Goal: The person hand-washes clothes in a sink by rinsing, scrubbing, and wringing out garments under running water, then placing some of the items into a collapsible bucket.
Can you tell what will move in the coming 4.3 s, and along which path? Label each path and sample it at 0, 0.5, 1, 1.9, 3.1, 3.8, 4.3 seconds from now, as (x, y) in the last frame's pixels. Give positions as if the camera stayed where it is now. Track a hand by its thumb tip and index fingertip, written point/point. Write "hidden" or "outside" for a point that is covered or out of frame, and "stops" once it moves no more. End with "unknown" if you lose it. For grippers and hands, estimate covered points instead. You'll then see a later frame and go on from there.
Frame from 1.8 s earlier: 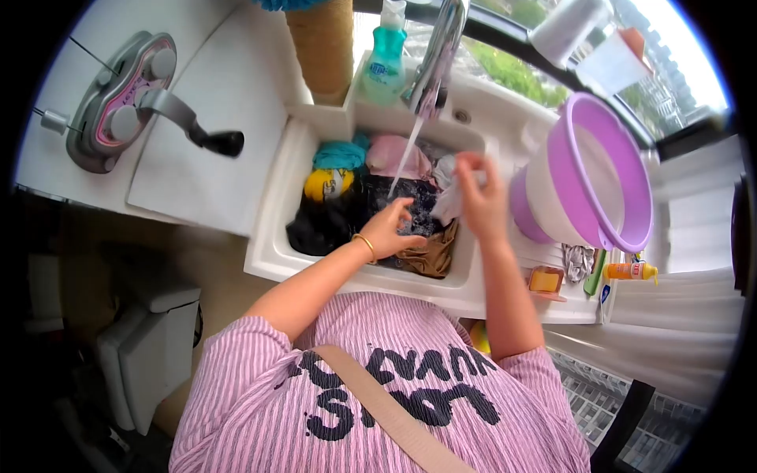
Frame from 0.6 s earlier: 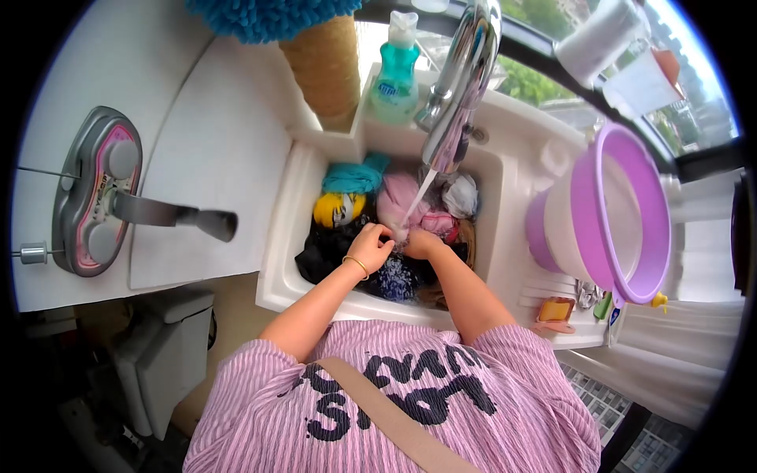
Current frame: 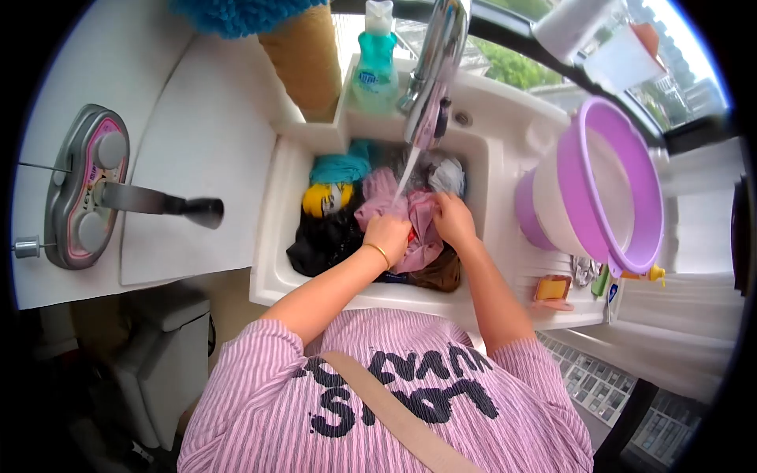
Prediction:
pink underwear with red trim: (402, 221) (390, 221) (389, 212) (386, 207) (381, 221) (383, 218) (387, 204)
left hand: (401, 247)/(398, 236) (371, 236)/(358, 196) (306, 195)/(312, 191) (366, 232)/(372, 212) (344, 259)/(336, 259) (341, 241)/(343, 198) (353, 211)/(364, 181)
right hand: (431, 214)/(428, 201) (412, 234)/(418, 213) (474, 181)/(469, 185) (427, 235)/(421, 219) (400, 270)/(399, 257) (425, 256)/(417, 243) (402, 232)/(411, 208)

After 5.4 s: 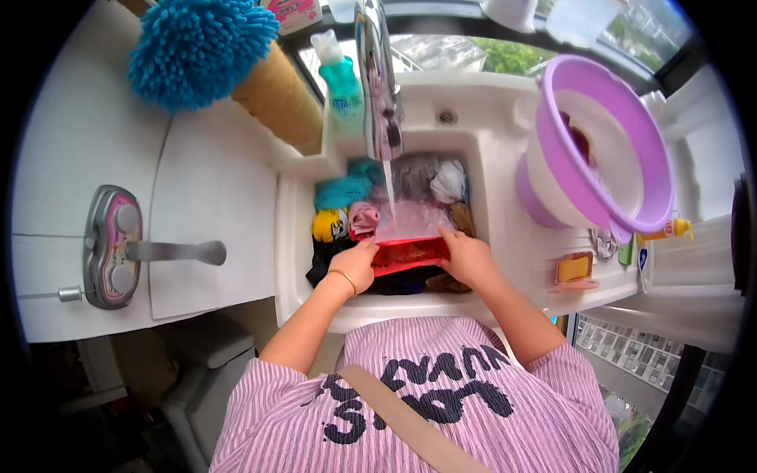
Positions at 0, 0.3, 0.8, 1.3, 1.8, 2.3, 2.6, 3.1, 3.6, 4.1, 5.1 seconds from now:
pink underwear with red trim: (405, 236) (402, 185) (408, 110) (400, 197) (393, 108) (391, 209) (396, 233) (405, 224) (443, 206) (409, 220) (429, 213)
left hand: (365, 261)/(377, 244) (332, 188)/(361, 151) (245, 119)/(271, 57) (412, 226)/(410, 198) (383, 103)/(358, 62) (396, 232)/(387, 196) (399, 244)/(392, 214) (375, 208)/(372, 207) (405, 202)/(417, 196) (372, 211)/(399, 211) (418, 227)/(420, 213)
right hand: (448, 261)/(448, 236) (468, 164)/(469, 159) (497, 52)/(488, 44) (421, 211)/(416, 200) (393, 229)/(383, 174) (415, 218)/(419, 205) (412, 242)/(415, 225) (422, 235)/(419, 216) (475, 176)/(453, 167) (414, 186)/(402, 179) (422, 181)/(398, 184)

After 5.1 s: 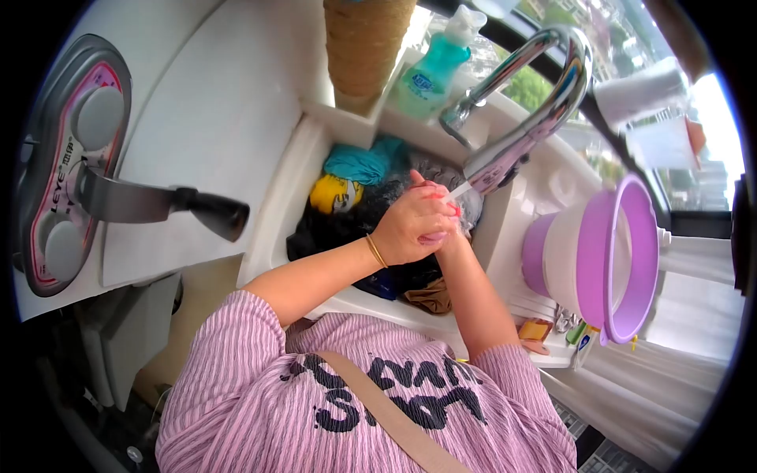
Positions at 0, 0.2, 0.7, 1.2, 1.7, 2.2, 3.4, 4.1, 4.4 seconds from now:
pink underwear with red trim: (440, 219) (436, 222) (471, 231) (512, 244) (613, 253) (621, 266) stops
gray underwear: (434, 170) (434, 170) (434, 170) (434, 170) (434, 170) (432, 179) (414, 235) (405, 225) (418, 243)
left hand: (442, 232)/(456, 222) (446, 268)/(450, 264) (448, 308)/(452, 304) (470, 294)/(480, 293) (389, 233)/(390, 232) (392, 267)/(393, 251) (373, 243)/(377, 239) (374, 235)/(379, 219) (373, 240)/(386, 236)
right hand: (447, 187)/(424, 177) (438, 193)/(422, 193) (424, 256)/(417, 254) (530, 223)/(532, 214) (642, 230)/(654, 229) (442, 186)/(449, 176) (424, 276)/(427, 268) (408, 255)/(413, 240) (441, 273)/(444, 262)

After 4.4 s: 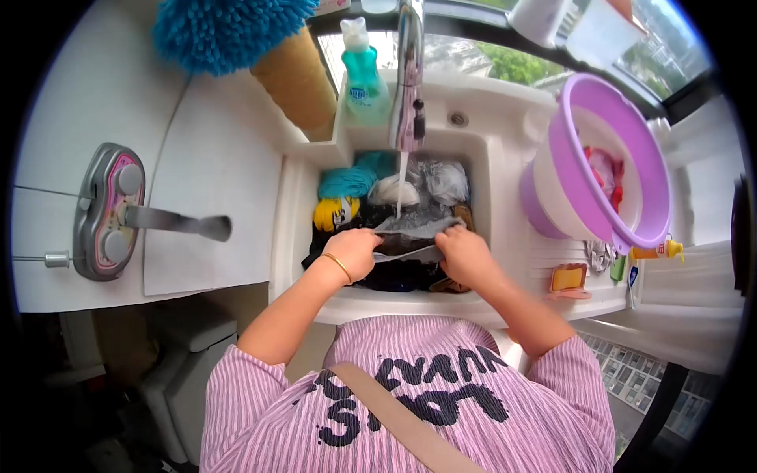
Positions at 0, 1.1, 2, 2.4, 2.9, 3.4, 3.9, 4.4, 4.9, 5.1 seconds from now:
gray underwear: (410, 235) (415, 189) (403, 221) (438, 117) (445, 206) (383, 133) (414, 203) (415, 240) (441, 205) (428, 198)
left hand: (366, 248)/(380, 240) (387, 212)/(391, 192) (356, 238)/(369, 228) (273, 46)/(312, 3) (445, 207)/(437, 163) (430, 163)/(430, 91) (396, 221)/(391, 185) (405, 244)/(398, 225) (409, 231)/(394, 200) (410, 226)/(397, 190)
right hand: (447, 255)/(446, 244) (441, 203)/(438, 193) (445, 230)/(445, 230) (538, 52)/(528, 34) (454, 170)/(450, 163) (415, 230)/(428, 171) (440, 218)/(444, 203) (428, 242)/(435, 231) (469, 217)/(468, 194) (454, 214)/(454, 192)

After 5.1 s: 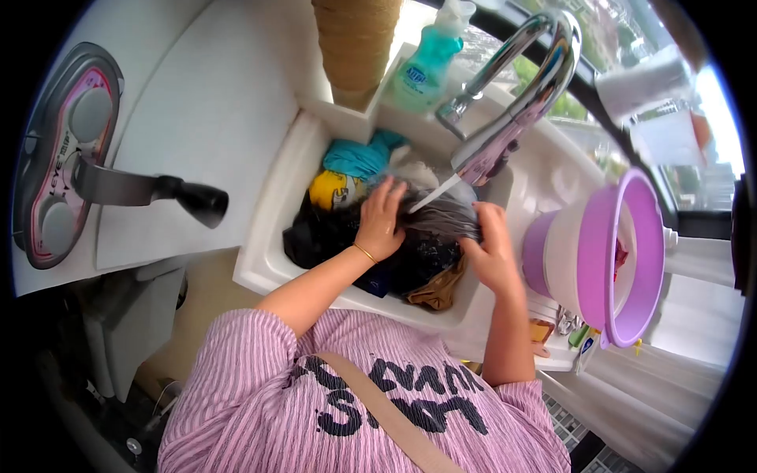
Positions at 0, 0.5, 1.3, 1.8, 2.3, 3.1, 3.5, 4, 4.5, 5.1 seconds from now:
gray underwear: (441, 213) (404, 222) (489, 243) (451, 245) (445, 252) (445, 266) (517, 266) (648, 260) (602, 257) (602, 257)
black underwear: hidden hidden hidden hidden hidden hidden hidden hidden (383, 211) (425, 144)
left hand: (404, 227)/(404, 190) (398, 242)/(398, 227) (461, 234)/(476, 235) (423, 232)/(439, 256) (433, 237)/(426, 227) (440, 301)/(437, 296) (446, 303)/(449, 301) (388, 224)/(391, 219) (390, 195)/(384, 204) (590, 130)/(570, 179)
right hand: (464, 238)/(470, 217) (411, 239)/(414, 226) (534, 234)/(515, 215) (502, 236)/(486, 219) (484, 248)/(474, 245) (411, 247)/(409, 242) (419, 250)/(421, 243) (673, 294)/(683, 297) (555, 281)/(558, 276) (387, 217)/(397, 191)

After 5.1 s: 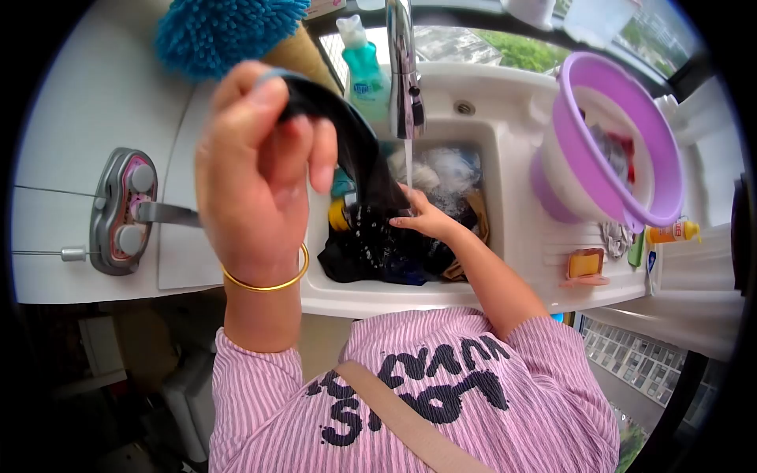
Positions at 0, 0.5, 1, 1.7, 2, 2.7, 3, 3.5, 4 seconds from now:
black underwear: (355, 142) (365, 168) (412, 225) (410, 253) (406, 243) (383, 172) (426, 213) (408, 230) (403, 150)
left hand: (251, 90)/(285, 114) (224, 146)/(238, 159) (379, 212)/(372, 189) (414, 224)/(401, 232) (394, 228)/(389, 242) (321, 170)/(297, 167) (383, 229)/(400, 204) (359, 237)/(374, 228) (349, 141)/(367, 126)
right hand: (396, 217)/(398, 190) (464, 189)/(465, 187) (434, 253)/(438, 250) (419, 228)/(423, 220) (412, 264)/(408, 253) (459, 183)/(476, 169) (428, 231)/(434, 222) (442, 231)/(445, 229) (469, 170)/(453, 102)

